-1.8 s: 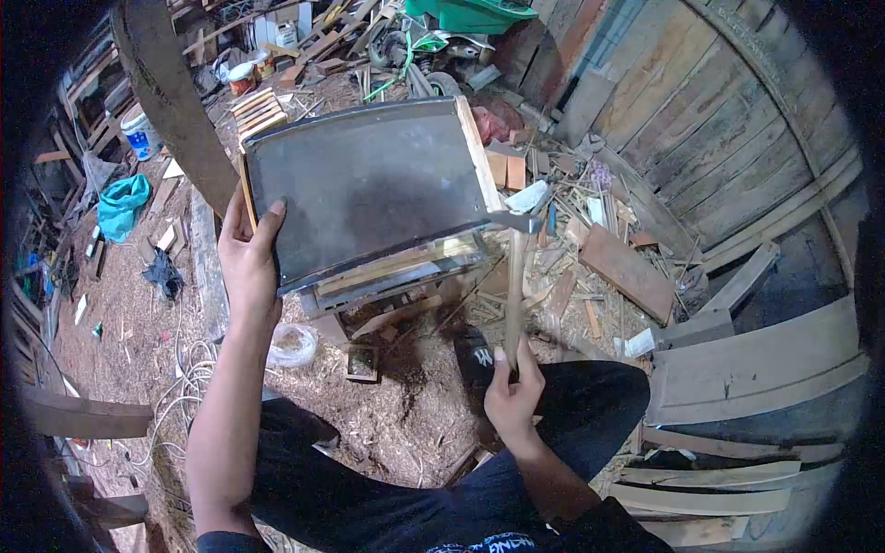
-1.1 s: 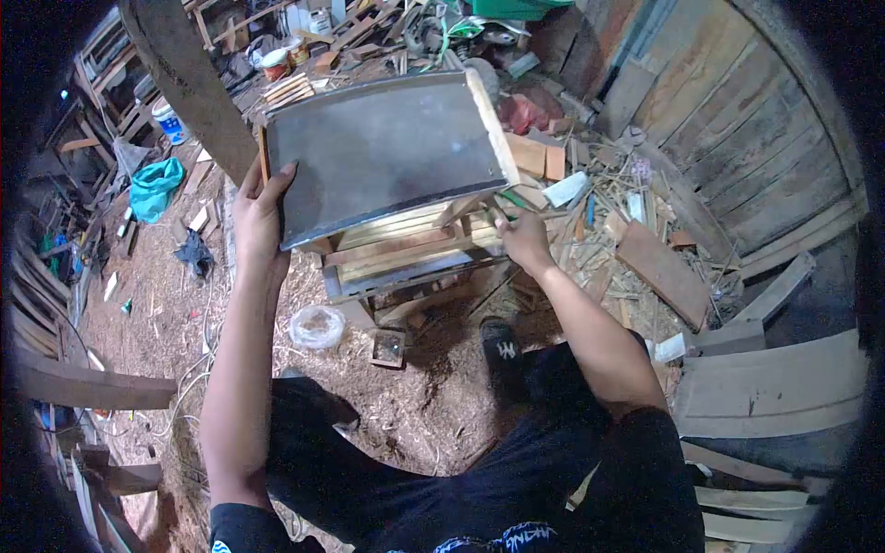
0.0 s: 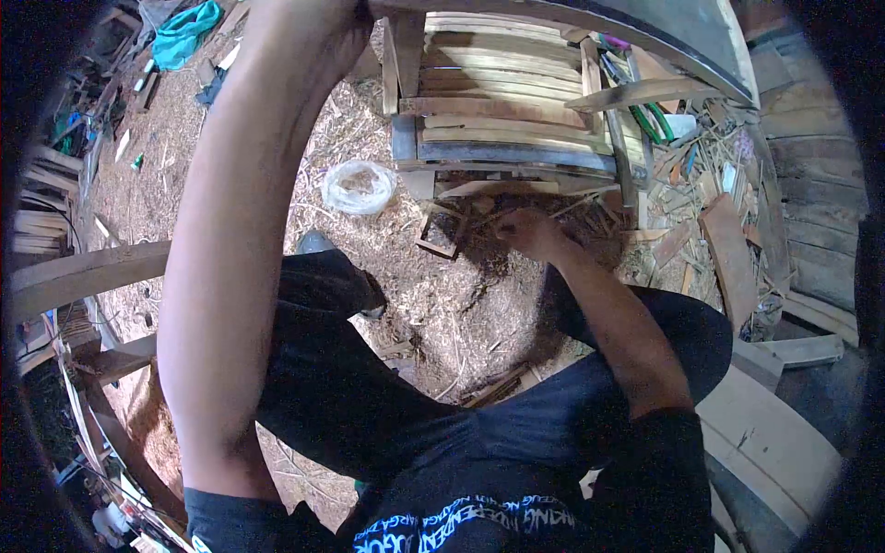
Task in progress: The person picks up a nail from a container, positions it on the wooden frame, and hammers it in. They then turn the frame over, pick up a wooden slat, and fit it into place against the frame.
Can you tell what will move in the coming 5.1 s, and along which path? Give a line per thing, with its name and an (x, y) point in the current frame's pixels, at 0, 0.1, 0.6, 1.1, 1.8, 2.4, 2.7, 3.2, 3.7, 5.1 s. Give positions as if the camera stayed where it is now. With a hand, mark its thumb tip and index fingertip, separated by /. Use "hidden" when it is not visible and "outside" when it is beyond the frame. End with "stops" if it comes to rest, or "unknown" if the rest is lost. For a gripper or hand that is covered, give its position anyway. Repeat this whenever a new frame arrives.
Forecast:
wooden frame with dark panel: (581, 48) (578, 46) (572, 40) (546, 20) (552, 27) (553, 28) (546, 26) (540, 23) (543, 18) (638, 31)
right hand: (497, 234)/(499, 225) (484, 228)/(486, 221) (454, 213)/(452, 206) (455, 216)/(454, 205) (447, 216)/(442, 204) (449, 217)/(444, 208) (450, 236)/(437, 215) (439, 234)/(440, 219) (438, 230)/(441, 220) (722, 175)/(718, 164)

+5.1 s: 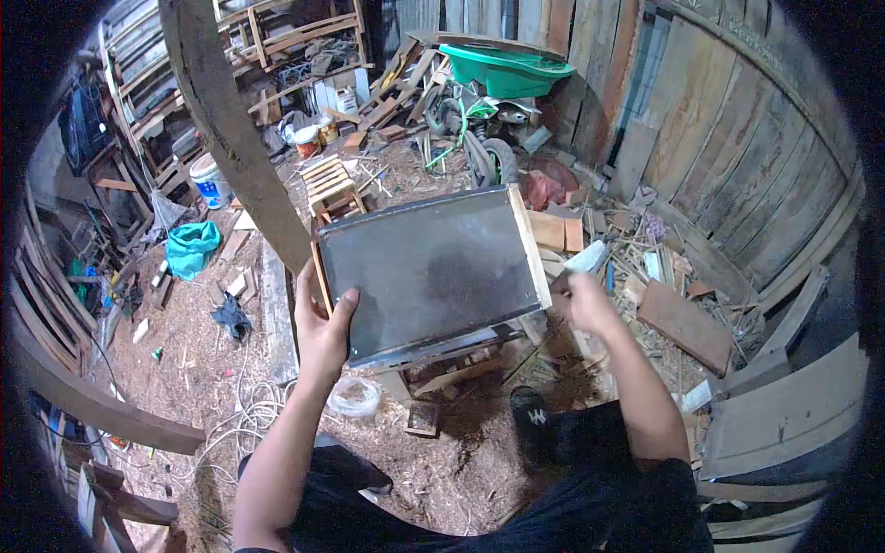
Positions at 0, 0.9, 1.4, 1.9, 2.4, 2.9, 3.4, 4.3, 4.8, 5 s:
wooden frame with dark panel: (429, 276) (435, 292) (434, 291) (433, 289) (433, 286) (434, 287) (436, 288) (426, 246) (421, 239) (414, 243)
left hand: (354, 288)/(323, 254) (354, 315)/(317, 281) (355, 313)/(317, 278) (354, 311)/(315, 277) (355, 307)/(319, 275) (358, 306)/(325, 275) (361, 305)/(324, 273) (345, 238)/(338, 230) (342, 215)/(348, 215) (336, 218)/(341, 219)
right hand: (556, 293)/(551, 288) (535, 211)/(538, 203) (534, 215)/(539, 206) (530, 213)/(534, 205) (529, 216)/(530, 206) (527, 215)/(527, 206) (524, 214)/(525, 207) (537, 180)/(540, 181) (531, 180)/(532, 184) (531, 179)/(531, 180)

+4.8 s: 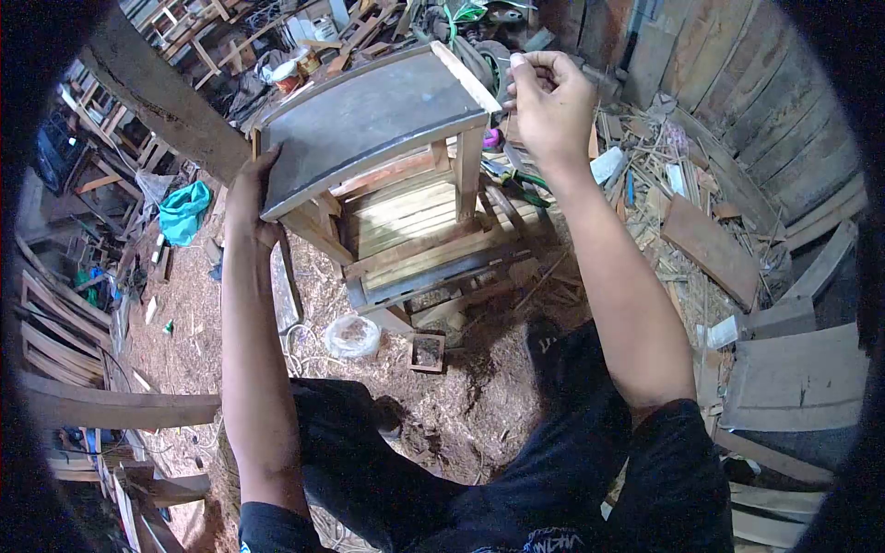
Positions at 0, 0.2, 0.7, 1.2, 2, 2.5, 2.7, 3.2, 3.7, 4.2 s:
wooden frame with dark panel: (382, 152) (373, 158) (366, 163) (360, 187) (362, 196) stops
small metal nail: hidden hidden (472, 54) (442, 64) (450, 73) (446, 77) (448, 78) (448, 80) (445, 72) (441, 71)
left hand: (276, 143)/(288, 141) (269, 149)/(279, 148) (265, 171)/(265, 160) (255, 212)/(241, 187) unknown
right hand: (514, 56)/(517, 63) (514, 55)/(515, 57) (475, 56)/(478, 54) (453, 61)/(454, 55) (463, 76)/(465, 67) (460, 80)/(463, 71) (463, 86)/(462, 78) (462, 90)/(463, 82) (464, 87)/(458, 73) (467, 85)/(454, 68)

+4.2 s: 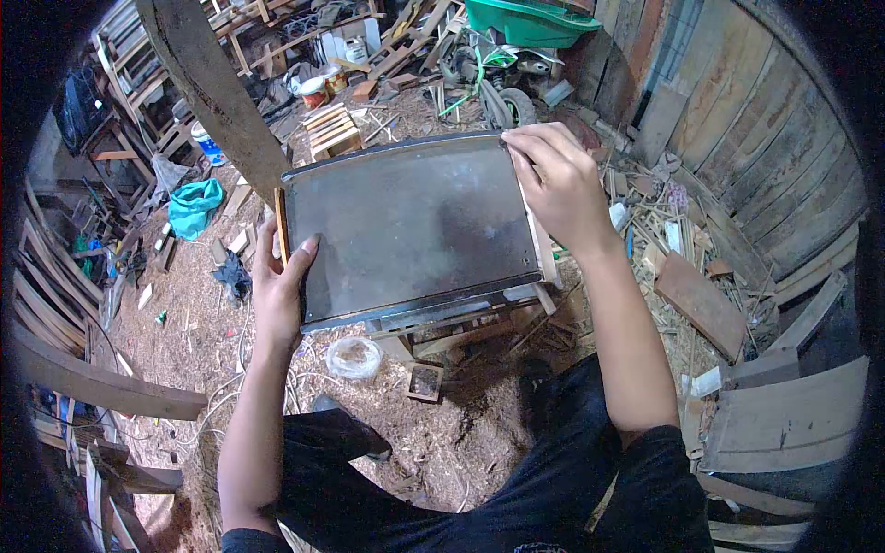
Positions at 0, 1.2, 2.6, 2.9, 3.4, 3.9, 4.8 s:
hammer with wooden handle: (545, 297) (525, 270) (576, 191) (574, 191) (566, 200) (563, 200) (611, 190)
right hand: (521, 152)/(513, 135) (525, 271)/(535, 266) (622, 277)/(615, 231) (620, 280)/(614, 234) (615, 281)/(605, 239) (612, 282)/(602, 239) (631, 285)/(638, 243)

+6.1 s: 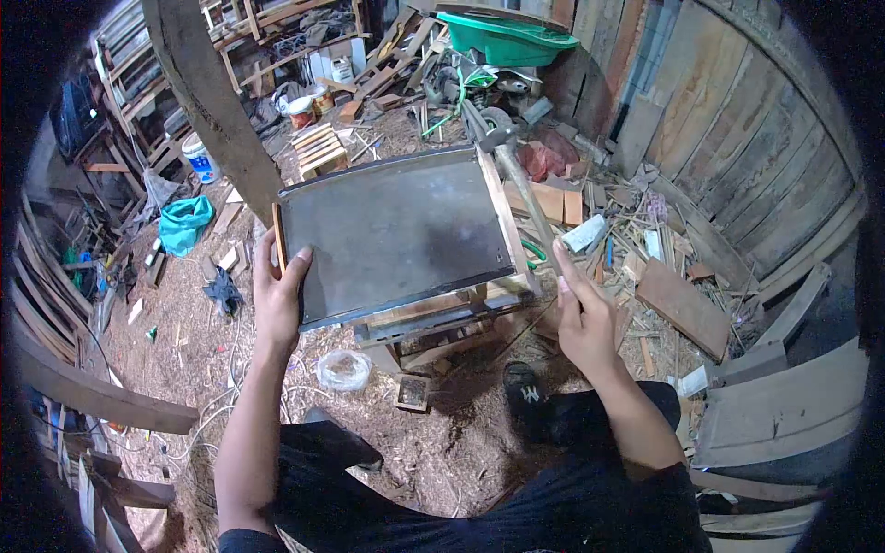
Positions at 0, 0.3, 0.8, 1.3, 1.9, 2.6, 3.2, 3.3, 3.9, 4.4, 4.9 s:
wooden frame with dark panel: (396, 238) (397, 239) (397, 238) (398, 240) (399, 240) (397, 241) (407, 246) (414, 253) (423, 281) (413, 252) (416, 266)
hammer with wooden handle: (531, 202) (549, 200) (533, 204) (536, 203) (526, 206) (537, 203) (566, 166) (574, 157) (575, 159) (568, 162) (571, 140)
left hand: (305, 248)/(290, 221) (309, 249)/(292, 220) (306, 249)/(289, 222) (307, 251)/(293, 225) (311, 253)/(293, 226) (307, 254)/(289, 228) (309, 254)/(292, 221) (312, 255)/(293, 218) (328, 302)/(277, 252) (326, 318)/(260, 289) (317, 281)/(262, 234)
right hand: (569, 282)/(558, 241) (574, 282)/(572, 244) (565, 281)/(557, 242) (581, 279)/(579, 239) (575, 276)/(567, 235) (572, 274)/(569, 233) (555, 241)/(556, 250) (560, 214)/(558, 219) (543, 237)/(539, 212) (527, 266)/(536, 210) (538, 239)/(542, 209)

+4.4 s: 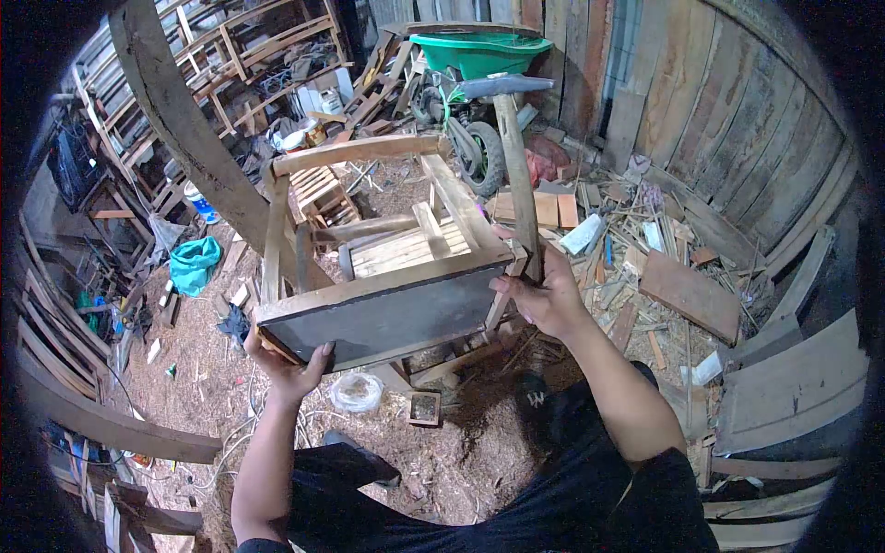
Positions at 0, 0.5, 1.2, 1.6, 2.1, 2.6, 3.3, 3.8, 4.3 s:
wooden frame with dark panel: (387, 276) (386, 289) (371, 263) (373, 263) (364, 288) stops
hammer with wooden handle: (519, 173) (514, 152) (474, 159) (493, 173) (456, 213) (453, 198) (437, 212) (443, 202) (433, 222)
left hand: (322, 343)/(260, 321) (307, 310)/(257, 273) (272, 243)/(284, 233) (287, 258)/(297, 249) (287, 298)/(283, 274) stops
right hand: (491, 278)/(495, 224) (493, 252)/(498, 223) (477, 195)/(471, 223) (515, 214)/(500, 206) (521, 270)/(495, 230) (510, 275)/(479, 230) (500, 277)/(464, 229) stops

